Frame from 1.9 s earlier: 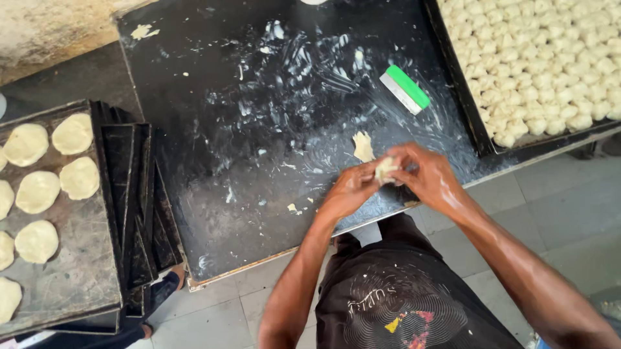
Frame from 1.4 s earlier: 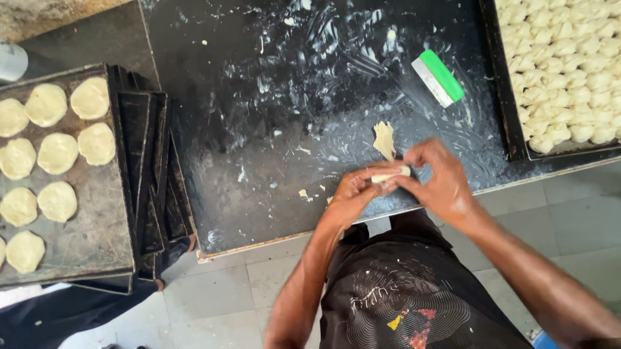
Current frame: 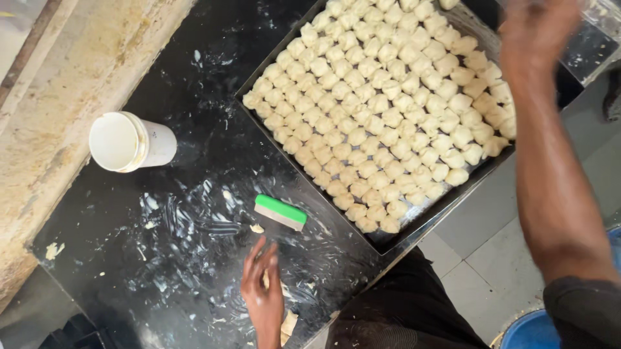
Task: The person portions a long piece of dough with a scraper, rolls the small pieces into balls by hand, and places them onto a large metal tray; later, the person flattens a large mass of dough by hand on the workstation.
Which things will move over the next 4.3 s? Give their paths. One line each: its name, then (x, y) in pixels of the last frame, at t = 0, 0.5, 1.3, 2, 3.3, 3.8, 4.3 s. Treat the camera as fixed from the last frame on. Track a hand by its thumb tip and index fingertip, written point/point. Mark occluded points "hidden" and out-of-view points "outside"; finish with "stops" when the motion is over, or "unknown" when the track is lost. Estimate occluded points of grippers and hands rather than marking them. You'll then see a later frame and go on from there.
small dough piece: (251, 347) (236, 326) outside outside hidden hidden hidden
small dough piece: (288, 327) (288, 327) (288, 327) (288, 327) (288, 327) (264, 339) (256, 348)
left hand: (272, 261)/(273, 248) (247, 323)/(246, 307) (273, 319)/(272, 305) outside/(279, 346) (259, 275)/(259, 264) outside/(251, 339) outside
right hand: outside (314, 212)/(310, 214) (323, 310)/(312, 299) outside/(274, 336) (491, 24)/(489, 20) (300, 276)/(293, 269) outside

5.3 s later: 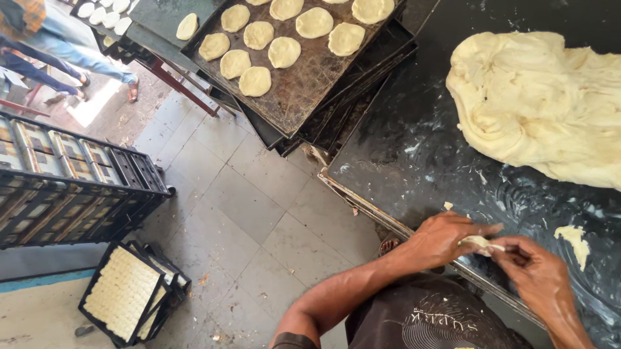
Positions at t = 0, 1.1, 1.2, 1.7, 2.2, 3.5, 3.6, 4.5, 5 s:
small dough piece: (480, 243) outside outside hidden hidden hidden hidden hidden hidden
thin dough scrap: (574, 242) (574, 242) (574, 242) (574, 242) hidden (504, 274) (514, 285) outside hidden
left hand: (477, 250)/(491, 231) outside outside (470, 270)/(480, 251) (481, 245)/(479, 227) (507, 277)/(525, 271) (520, 288)/(544, 283) outside (606, 263)/(607, 259)
right hand: (496, 261)/(491, 249) outside outside outside (535, 245)/(547, 234) (522, 301)/(534, 281) (547, 302)/(570, 295) outside outside

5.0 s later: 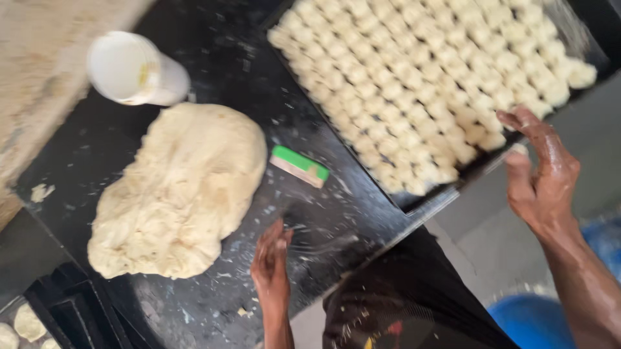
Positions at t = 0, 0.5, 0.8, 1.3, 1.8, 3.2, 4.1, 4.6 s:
green-handled dough scraper: (299, 167) (288, 148) (291, 198) (123, 157) hidden hidden (334, 168) (334, 168)
large dough mass: (180, 192) (180, 192) (180, 192) (206, 201) (192, 192) (205, 181) (172, 206) (172, 206)
medium lump of dough: hidden hidden hidden hidden hidden (213, 141) outside outside
left hand: (282, 241)/(285, 230) (230, 318)/(232, 309) (191, 337)/(186, 324) (205, 222)/(169, 211) (206, 235)/(172, 223) (166, 121)/(144, 116) outside outside
right hand: (497, 150)/(520, 112) (278, 174)/(283, 142) (265, 213)/(272, 191) (140, 174)/(109, 151) (189, 169)/(167, 152) (289, 150)/(281, 151) outside (13, 116)/(26, 103)

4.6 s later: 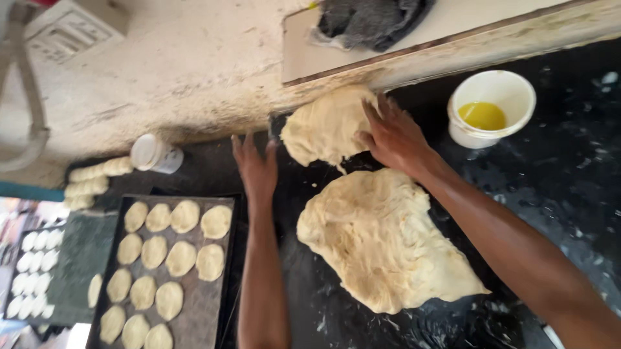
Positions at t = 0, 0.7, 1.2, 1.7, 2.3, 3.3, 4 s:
large dough mass: (380, 240) (380, 240) (380, 240) (381, 260) (370, 246) outside (418, 275)
medium lump of dough: (328, 126) (312, 164) stops
left hand: (273, 143)/(249, 130) (309, 327)/(308, 309) (387, 287)/(387, 240) (370, 258)/(374, 200) (317, 193)/(311, 180) (267, 345)/(273, 281) outside/(407, 325)
right hand: (367, 114)/(374, 106) (459, 110)/(464, 111) (399, 232)/(390, 209) (354, 244)/(377, 212) (485, 338)/(495, 318) outside/(521, 334) outside/(415, 314)

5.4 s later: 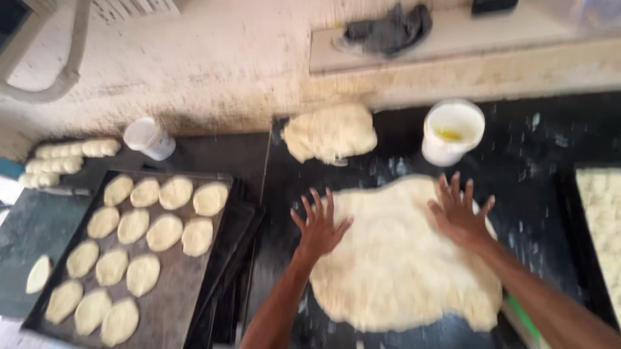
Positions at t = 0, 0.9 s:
large dough mass: (403, 257) (402, 211)
left hand: (355, 204)/(328, 166) (369, 297)/(357, 245)
right hand: (420, 192)/(434, 154) (439, 276)/(445, 232)

